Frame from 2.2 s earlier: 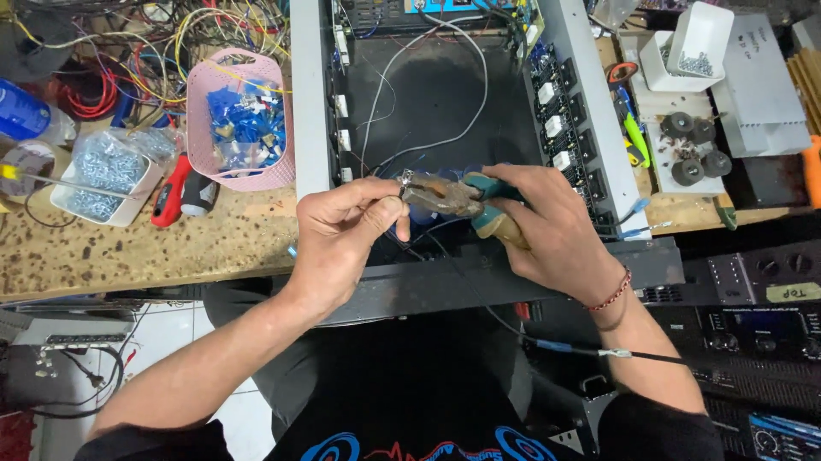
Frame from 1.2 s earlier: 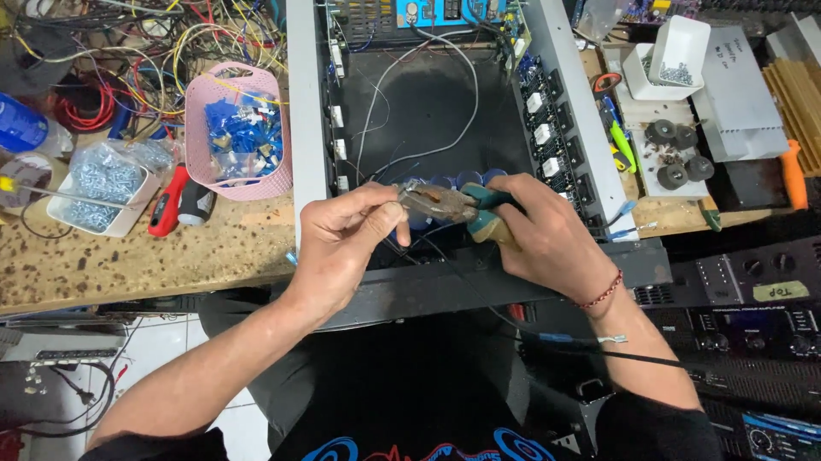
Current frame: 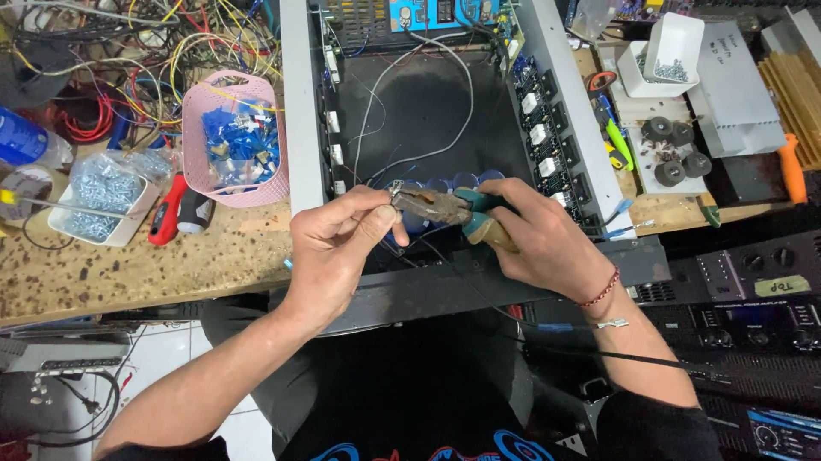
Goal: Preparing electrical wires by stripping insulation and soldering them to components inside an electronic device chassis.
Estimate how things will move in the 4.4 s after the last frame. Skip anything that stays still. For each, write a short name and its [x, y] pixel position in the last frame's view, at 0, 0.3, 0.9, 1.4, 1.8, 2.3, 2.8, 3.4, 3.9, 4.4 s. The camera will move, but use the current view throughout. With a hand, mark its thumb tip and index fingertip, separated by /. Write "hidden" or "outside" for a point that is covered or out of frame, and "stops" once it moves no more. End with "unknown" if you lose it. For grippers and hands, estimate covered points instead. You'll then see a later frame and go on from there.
pliers with teal and yellow handles: [459, 210] [462, 212] [454, 214] [454, 212] [455, 212] [457, 212] [459, 214] [470, 216] [479, 222] [479, 221]
black wire with blue sleeve and spade terminal: [395, 218] [398, 219] [390, 226] [390, 225] [391, 226] [394, 225] [394, 226] [409, 240] [415, 248] [418, 245]
left hand: [388, 215]/[395, 197] [392, 216]/[399, 201] [385, 216]/[388, 201] [382, 214]/[389, 203] [381, 216]/[392, 204] [384, 218]/[394, 204] [386, 217]/[394, 203] [395, 230]/[411, 220] [402, 239]/[418, 245] [406, 239]/[416, 235]
right hand: [482, 223]/[493, 227] [492, 219]/[495, 222] [470, 233]/[475, 223] [476, 226]/[483, 223] [487, 226]/[487, 219] [486, 228]/[480, 214] [479, 221]/[488, 224] [485, 218]/[487, 212] [504, 218]/[497, 214] [515, 217]/[501, 210]

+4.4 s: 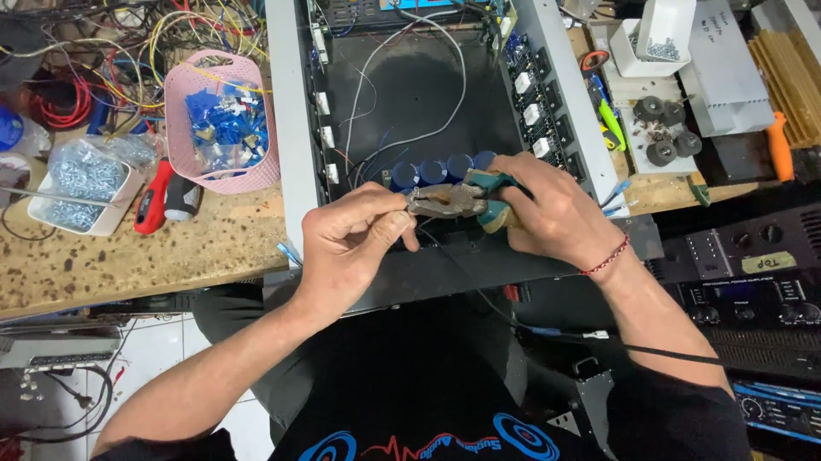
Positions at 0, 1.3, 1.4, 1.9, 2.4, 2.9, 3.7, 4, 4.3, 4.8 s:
pliers with teal and yellow handles: [476, 201] [460, 200] [461, 200] [460, 200] [464, 192] [466, 200] [497, 171] [762, 184] [787, 221] [691, 215]
black wire with blue sleeve and spade terminal: [417, 224] [401, 211] [402, 211] [400, 214] [398, 212] [410, 218] [403, 216] [392, 223] [419, 251] [392, 265]
left hand: [404, 218]/[415, 214] [393, 209]/[397, 193] [393, 210]/[397, 194] [389, 208]/[399, 198] [385, 205]/[400, 196] [394, 210]/[410, 204] [396, 207]/[407, 199] [414, 217]/[401, 223] [464, 245]/[475, 222] [426, 258]/[527, 228]
right hand: [512, 196]/[498, 189] [479, 214]/[482, 204] [478, 214]/[482, 206] [483, 206]/[485, 211] [492, 203]/[489, 198] [494, 204]/[490, 203] [537, 179]/[539, 186] [703, 195]/[702, 189] [741, 221]/[731, 221] [676, 229]/[688, 247]

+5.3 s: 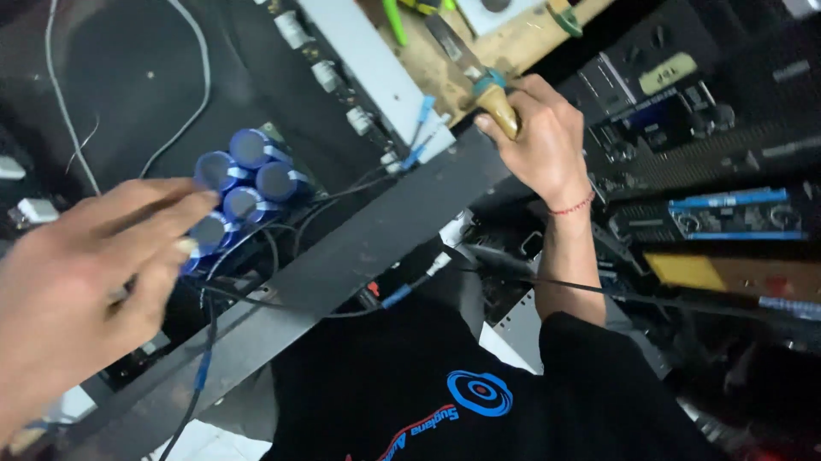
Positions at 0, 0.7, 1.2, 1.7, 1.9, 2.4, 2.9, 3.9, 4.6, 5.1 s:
pliers with teal and yellow handles: [482, 81] hidden hidden hidden hidden hidden [418, 89] stops
black wire with blue sleeve and spade terminal: [396, 296] [396, 296] [174, 48] [86, 305] [96, 307] [150, 300] [198, 319] [117, 328] [108, 363] [187, 304]
left hand: [166, 245]/[205, 204] [171, 337]/[181, 347] [114, 252]/[141, 259] [29, 211]/[64, 205] [29, 217]/[59, 210] [50, 278]/[42, 205] [119, 353]/[113, 263] outside/[3, 422] [25, 352]/[86, 342] [176, 322]/[190, 356]
right hand: [474, 115]/[508, 118] [472, 49]/[480, 59] unknown

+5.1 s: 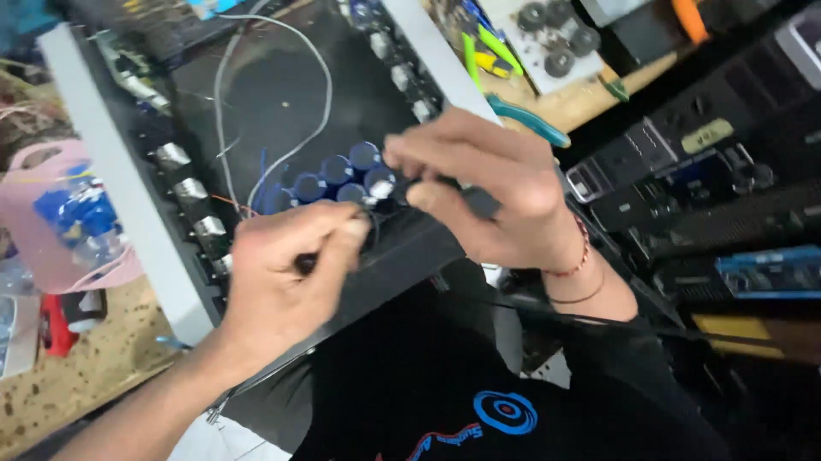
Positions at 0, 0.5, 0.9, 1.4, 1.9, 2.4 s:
black wire with blue sleeve and spade terminal: [336, 230] [335, 240] [331, 212] [352, 167] [373, 164] [394, 181]
left hand: [352, 219]/[350, 251] [350, 232]/[359, 237] [339, 217]/[357, 216] [358, 167]/[377, 154] [373, 164]/[387, 161] [389, 183]/[403, 173]
right hand: [409, 193]/[390, 147] [388, 209]/[385, 207] [522, 99]/[500, 110] [595, 92]/[595, 80] [588, 99]/[588, 94] [586, 106]/[584, 100]

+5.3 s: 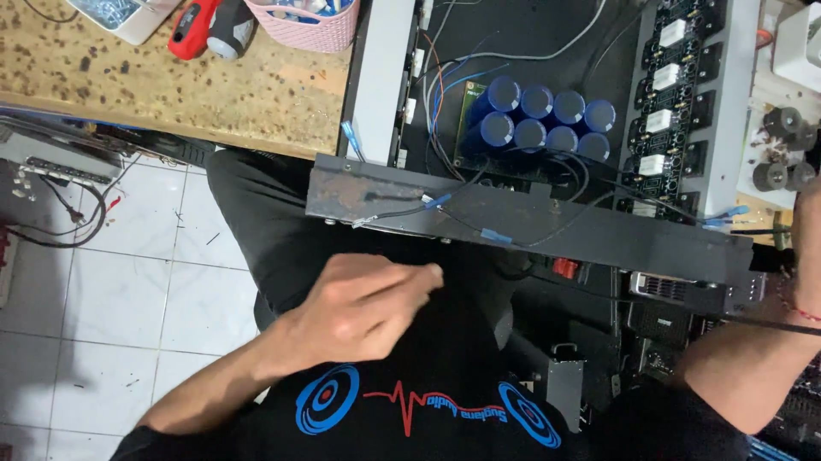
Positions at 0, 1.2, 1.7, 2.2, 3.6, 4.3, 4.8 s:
orange soldering iron: hidden hidden hidden hidden [670, 133] [552, 129] [505, 146]
thin silver solder wire: [464, 4] [462, 8] hidden hidden [495, 136] [444, 117] [449, 195]
left hand: [420, 283]/[445, 278] outside unknown

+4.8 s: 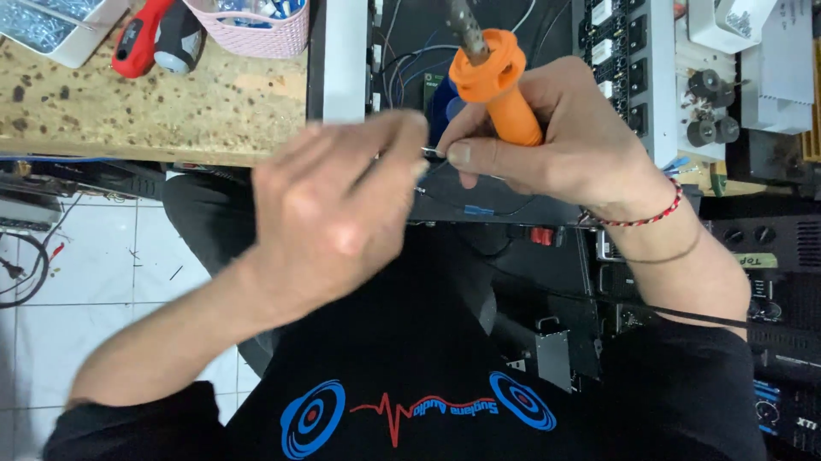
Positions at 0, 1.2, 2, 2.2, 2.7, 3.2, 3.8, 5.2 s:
orange soldering iron: [486, 70] [571, 162] [553, 154] stops
thin silver solder wire: [430, 151] [356, 196] [359, 191] [359, 191] [363, 192] [365, 193] [369, 192] [376, 195]
left hand: [396, 131]/[417, 128] [331, 194]/[350, 200] [333, 190]/[349, 192] [335, 190]/[351, 192] [342, 193]/[356, 196] [342, 193]/[360, 198] [348, 193]/[362, 192] [355, 191]/[371, 193]
right hand: [449, 147]/[445, 154] [617, 160]/[581, 126] [585, 164]/[567, 129] [595, 158]/[569, 126] [593, 160]/[561, 130] [588, 150]/[560, 129] [583, 146]/[563, 127] [594, 151]/[562, 131]

